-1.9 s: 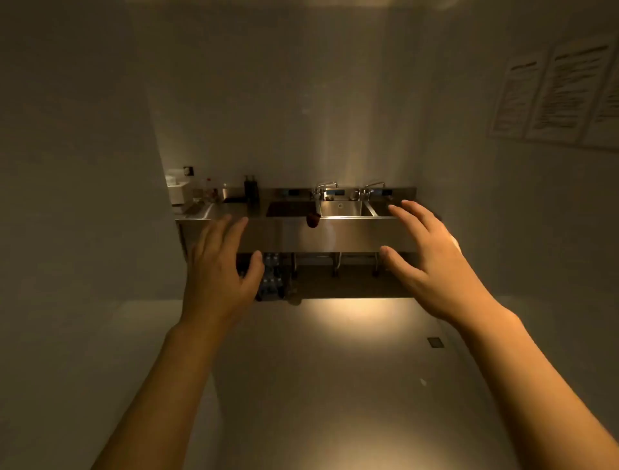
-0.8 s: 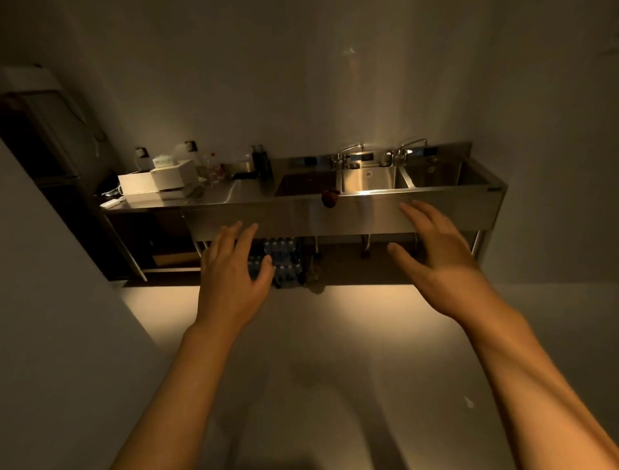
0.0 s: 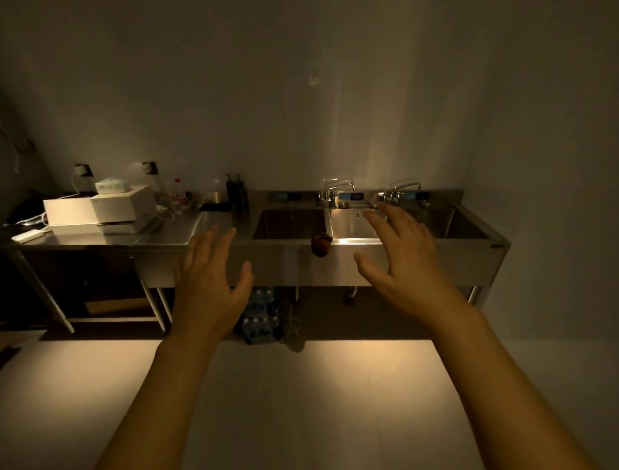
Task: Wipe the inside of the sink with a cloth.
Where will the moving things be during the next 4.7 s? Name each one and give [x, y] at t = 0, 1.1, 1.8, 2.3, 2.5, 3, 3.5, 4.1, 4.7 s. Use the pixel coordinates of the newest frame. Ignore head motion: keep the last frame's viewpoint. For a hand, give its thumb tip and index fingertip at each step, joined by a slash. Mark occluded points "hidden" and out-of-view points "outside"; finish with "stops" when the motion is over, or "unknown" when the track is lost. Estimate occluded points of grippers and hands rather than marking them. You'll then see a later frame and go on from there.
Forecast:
dark red cloth: [321, 245] [321, 245] [321, 245] [321, 245] [321, 245] [321, 245] [321, 245] [318, 246] [302, 244]
left hand: [246, 264]/[232, 231] [327, 200]/[314, 188] [309, 208]/[301, 201] [289, 210]/[283, 203] [285, 211]/[279, 204] [286, 206]/[280, 201] [289, 205]/[283, 203] [274, 226]/[271, 221] [264, 240]/[264, 236]
right hand: [357, 252]/[366, 209] [374, 192]/[375, 176] [341, 205]/[343, 194] [315, 204]/[318, 196] [312, 204]/[314, 197] [314, 204]/[315, 199] [315, 217]/[315, 211] [315, 243]/[313, 233] [294, 245]/[298, 233]

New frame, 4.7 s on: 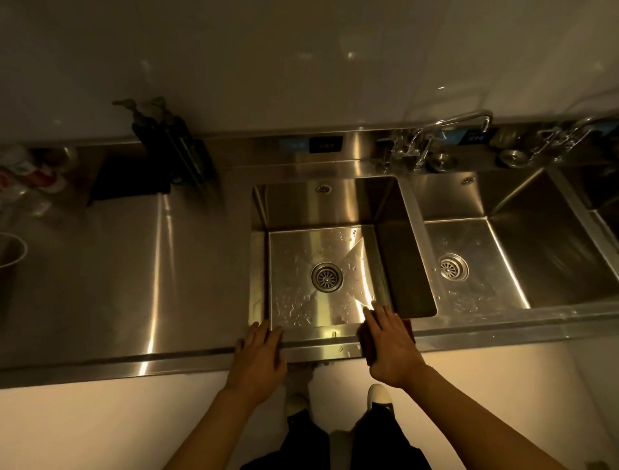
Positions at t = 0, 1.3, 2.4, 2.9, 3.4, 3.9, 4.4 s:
dark red cloth: [379, 339] [363, 343] [465, 285] [438, 302] [424, 272] [402, 207] [422, 269]
left hand: [285, 353]/[280, 324] [316, 372]/[316, 341] [389, 347]/[390, 320] [428, 350]/[432, 320] [432, 332]/[438, 309] [425, 301]/[430, 279] [406, 322]/[398, 301]
right hand: [367, 365]/[367, 307] [365, 372]/[353, 331] [465, 299]/[471, 264] [432, 319]/[446, 280] [427, 285]/[422, 259] [403, 215]/[402, 194] [424, 287]/[421, 256]

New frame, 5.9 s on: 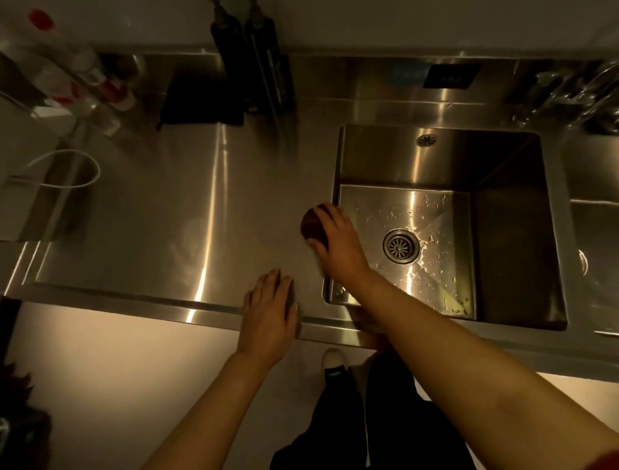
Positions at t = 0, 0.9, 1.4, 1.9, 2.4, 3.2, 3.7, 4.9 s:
dark red cloth: [315, 225] [342, 197] [337, 237] [337, 223] [353, 283] [413, 308] [337, 296] [458, 296]
left hand: [293, 304]/[288, 276] [332, 190]/[322, 166] [330, 192]/[321, 166] [329, 192]/[320, 167] [330, 192]/[320, 167] [329, 193]/[319, 167] [330, 193]/[320, 167] [444, 299]/[442, 282]
right hand: [310, 239]/[317, 209] [335, 197]/[345, 183] [333, 233]/[339, 235] [331, 221]/[337, 215] [355, 292]/[353, 271] [411, 310]/[411, 305] [336, 301]/[329, 285] [461, 303]/[447, 290]

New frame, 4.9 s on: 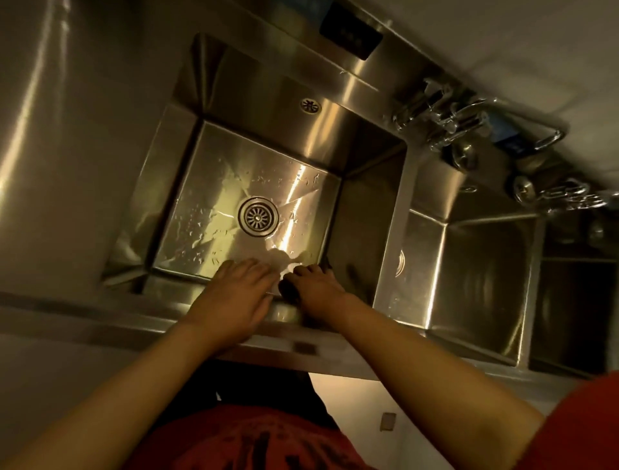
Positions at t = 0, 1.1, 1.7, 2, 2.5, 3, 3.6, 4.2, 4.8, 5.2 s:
dark red cloth: [293, 287] [328, 270] [328, 193] [283, 173] [268, 125] [327, 143] [236, 143] [195, 235] [276, 170] [249, 245]
left hand: [268, 298]/[276, 276] [280, 299]/[263, 296] [273, 279]/[268, 274] [222, 197]/[231, 157] [188, 189]/[172, 126] [191, 191]/[174, 129] [181, 184]/[158, 115] [188, 185]/[159, 115] [174, 181]/[160, 112] [174, 178]/[160, 111]
right hand: [293, 295]/[286, 278] [326, 298]/[317, 287] [335, 209]/[319, 197] [303, 197]/[272, 183] [278, 153]/[261, 141] [341, 169]/[321, 163] [237, 159]/[226, 140] [210, 263]/[184, 243] [277, 188]/[281, 160] [257, 261]/[243, 237]

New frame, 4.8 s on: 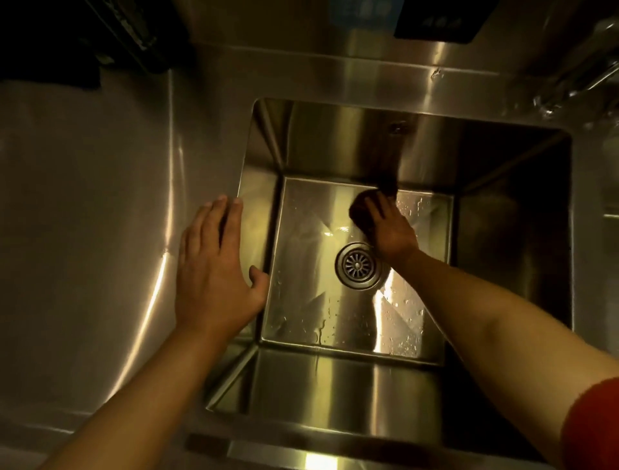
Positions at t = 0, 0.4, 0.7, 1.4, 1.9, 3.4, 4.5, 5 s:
dark red cloth: [368, 209] [353, 303] [285, 270] [385, 296] [288, 258] [391, 256] [398, 304] [302, 313]
right hand: [373, 230]/[371, 196] [365, 322]/[345, 296] [293, 288]/[270, 269] [389, 324]/[373, 292] [293, 270]/[275, 256] [390, 280]/[388, 247] [411, 317]/[390, 289] [308, 332]/[288, 320]

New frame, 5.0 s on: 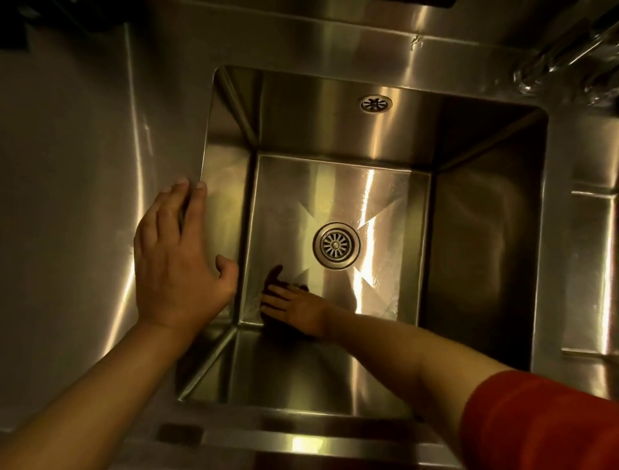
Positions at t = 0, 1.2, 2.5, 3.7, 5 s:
dark red cloth: [280, 296] [300, 216] [271, 257] [300, 296] [270, 290]
right hand: [286, 314]/[265, 303] [313, 221]/[310, 209] [266, 292]/[250, 269] [312, 322]/[289, 310] [273, 309]/[256, 298]

